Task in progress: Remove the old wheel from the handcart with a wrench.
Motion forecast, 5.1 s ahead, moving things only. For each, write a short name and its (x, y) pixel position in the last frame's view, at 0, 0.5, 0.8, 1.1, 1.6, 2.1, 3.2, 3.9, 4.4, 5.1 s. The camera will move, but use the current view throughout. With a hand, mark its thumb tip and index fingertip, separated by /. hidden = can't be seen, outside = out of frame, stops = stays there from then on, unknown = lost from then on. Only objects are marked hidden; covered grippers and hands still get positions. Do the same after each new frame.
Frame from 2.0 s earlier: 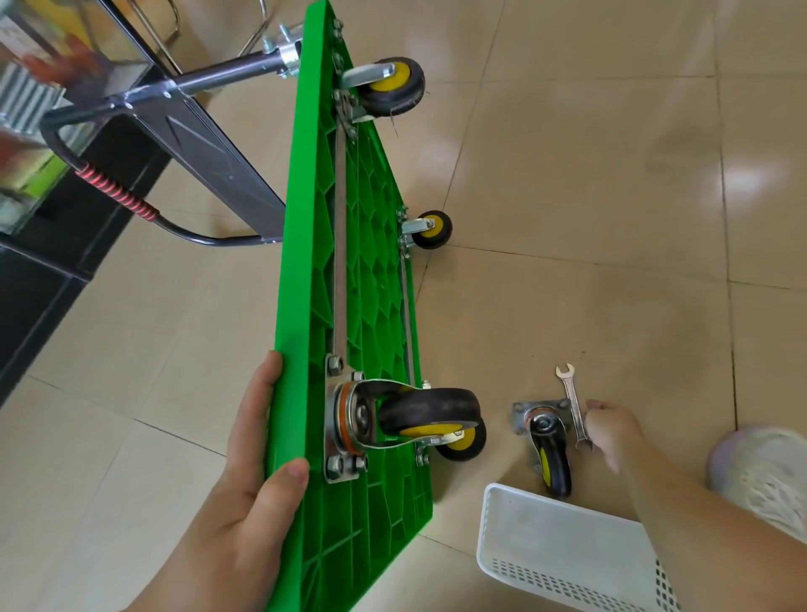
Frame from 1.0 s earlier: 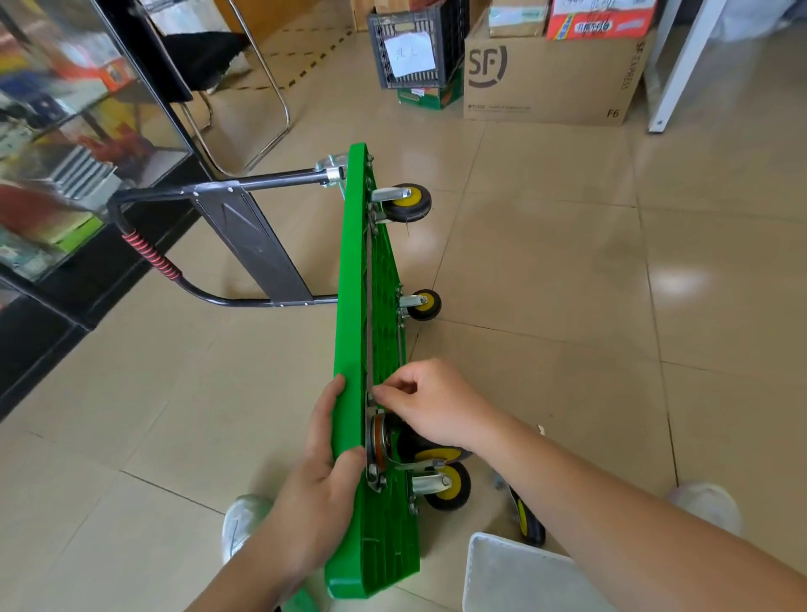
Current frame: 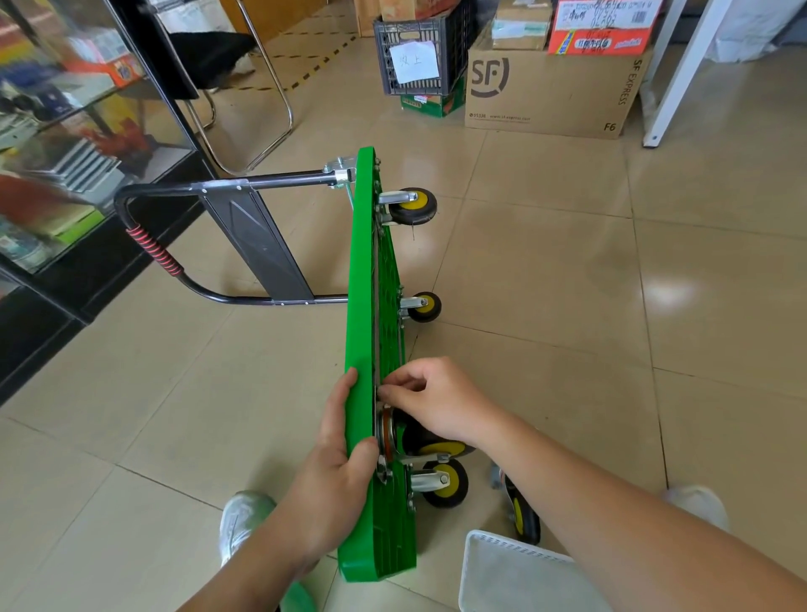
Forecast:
small metal nut: (381, 392) (381, 388) (381, 389) (381, 390) (381, 389) (382, 391) (514, 472) (482, 578) hidden hidden
right hand: (379, 387)/(378, 386) (378, 391)/(378, 378) (378, 393)/(379, 378) (376, 395)/(377, 378) (378, 395)/(377, 383) (376, 402)/(378, 381) (506, 477)/(511, 465) (498, 576)/(498, 572) (390, 471)/(387, 480) (384, 475)/(379, 478)

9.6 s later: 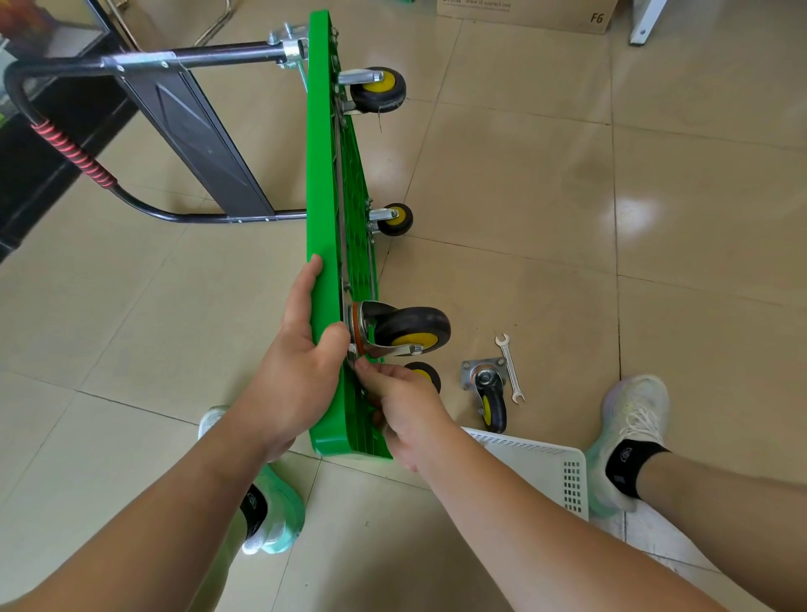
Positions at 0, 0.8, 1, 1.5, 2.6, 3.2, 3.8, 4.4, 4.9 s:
green handcart: (339, 241) (338, 242) (338, 241) (339, 241) (347, 243) (337, 229) (332, 210) stops
small metal nut: (354, 363) (359, 363) (363, 367) (429, 417) hidden (478, 439) stops
left hand: (337, 320)/(322, 250) (337, 320)/(322, 250) (337, 321)/(322, 251) (338, 320)/(324, 250) (332, 319)/(323, 251) (332, 274)/(327, 206) (329, 273)/(326, 199) (331, 272)/(328, 198) (331, 267)/(328, 196)
right hand: (353, 365)/(345, 367) (353, 366)/(348, 369) (356, 373)/(351, 367) (413, 420)/(410, 411) (456, 404)/(451, 400) (427, 295)/(424, 287) (345, 295)/(371, 316) (347, 298)/(362, 317) (349, 301)/(361, 311)

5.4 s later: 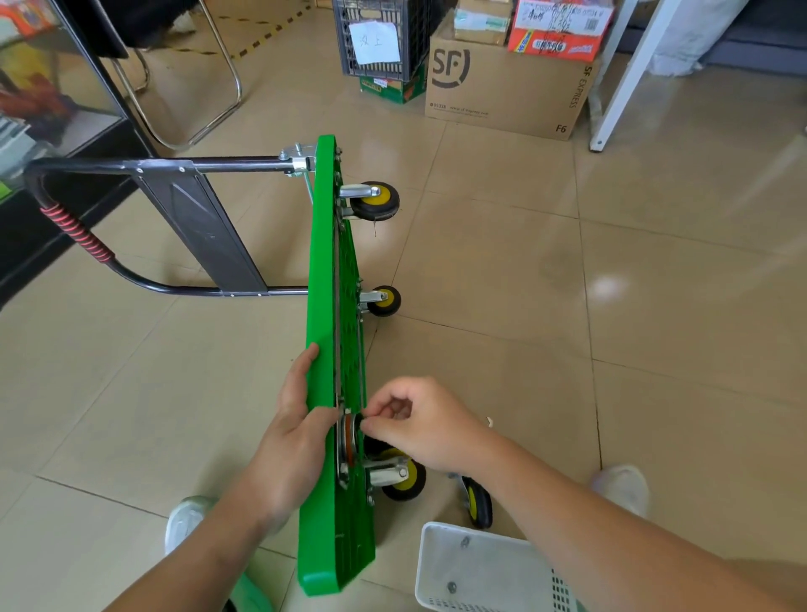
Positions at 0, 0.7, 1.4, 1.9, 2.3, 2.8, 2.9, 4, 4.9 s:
green handcart: (335, 357) (331, 369) stops
left hand: (332, 411)/(322, 338) (320, 446)/(316, 373) stops
right hand: (362, 425)/(366, 421) (341, 469)/(338, 476) (339, 456)/(339, 483) (337, 460)/(336, 474) (337, 459)/(341, 476) (340, 465)/(336, 470) (340, 450)/(339, 471) (336, 459)/(334, 459) (332, 459)/(329, 469)

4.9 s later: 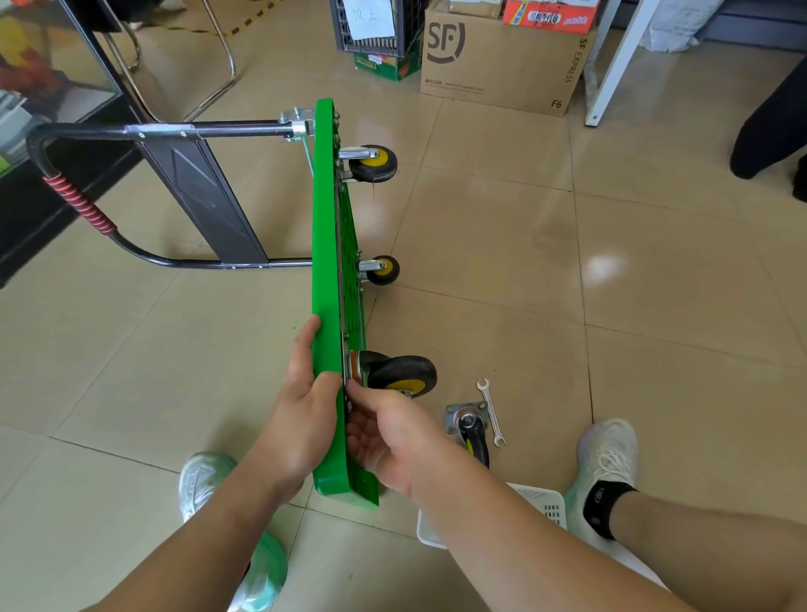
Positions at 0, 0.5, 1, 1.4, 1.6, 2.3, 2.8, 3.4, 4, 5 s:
green handcart: (338, 303) (340, 299) (340, 299) (339, 302) (339, 302) (344, 300) (351, 302) (351, 298) (349, 287) (353, 281)
small metal nut: (349, 399) (350, 397) (351, 397) (349, 400) (351, 400) (378, 416) hidden hidden (477, 519) (477, 519)
left hand: (326, 373)/(321, 308) (326, 373)/(323, 309) (327, 373)/(326, 310) (329, 375)/(324, 311) (330, 374)/(324, 312) (331, 373)/(327, 310) (337, 371)/(338, 311) (354, 379)/(370, 346) (350, 370)/(362, 339) (350, 407)/(367, 360)
right hand: (339, 387)/(337, 398) (340, 381)/(338, 398) (345, 371)/(336, 401) (342, 388)/(336, 392) (347, 368)/(339, 395) (375, 424)/(380, 419) (450, 503)/(453, 496) (459, 493)/(460, 490) (456, 437)/(453, 433) (499, 423)/(497, 423)

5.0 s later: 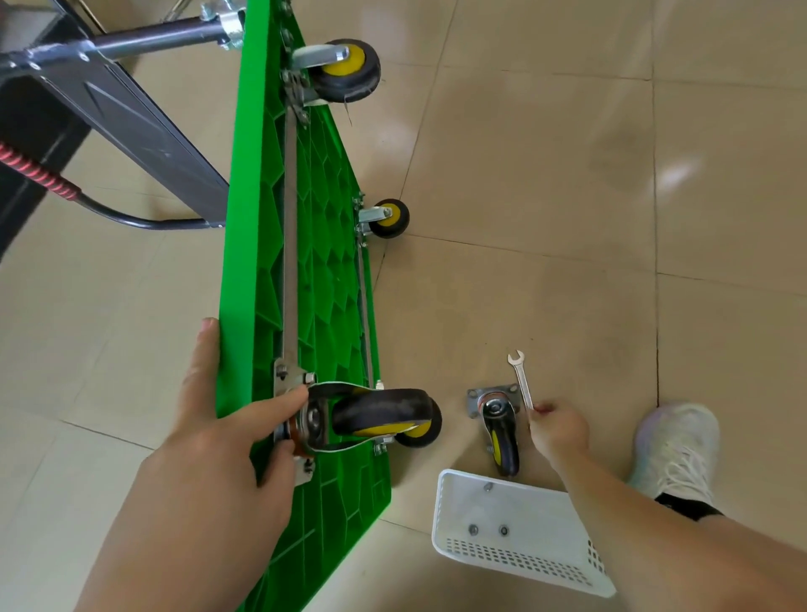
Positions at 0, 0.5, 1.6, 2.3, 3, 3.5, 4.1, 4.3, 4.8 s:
green handcart: (296, 278) (311, 274) (290, 285) (286, 287) stops
silver open-end wrench: (526, 391) (525, 390) (413, 291) (365, 291) (331, 305) (299, 304) (326, 288) (335, 300) (324, 306)
left hand: (299, 473)/(320, 405) (302, 447)/(322, 390) (308, 465)/(329, 405) (306, 445)/(333, 402) (323, 472)/(344, 419) (304, 435)/(337, 396) (311, 443)/(337, 411) (322, 473)/(343, 430) (322, 465)/(342, 426)
right hand: (534, 413)/(532, 412) (535, 418)/(531, 421) (446, 272)/(441, 282) (370, 250)/(359, 266) (323, 263)/(325, 275) (277, 266)/(274, 269) (321, 237)/(312, 234) (328, 255)/(327, 260) (313, 260)/(313, 266)

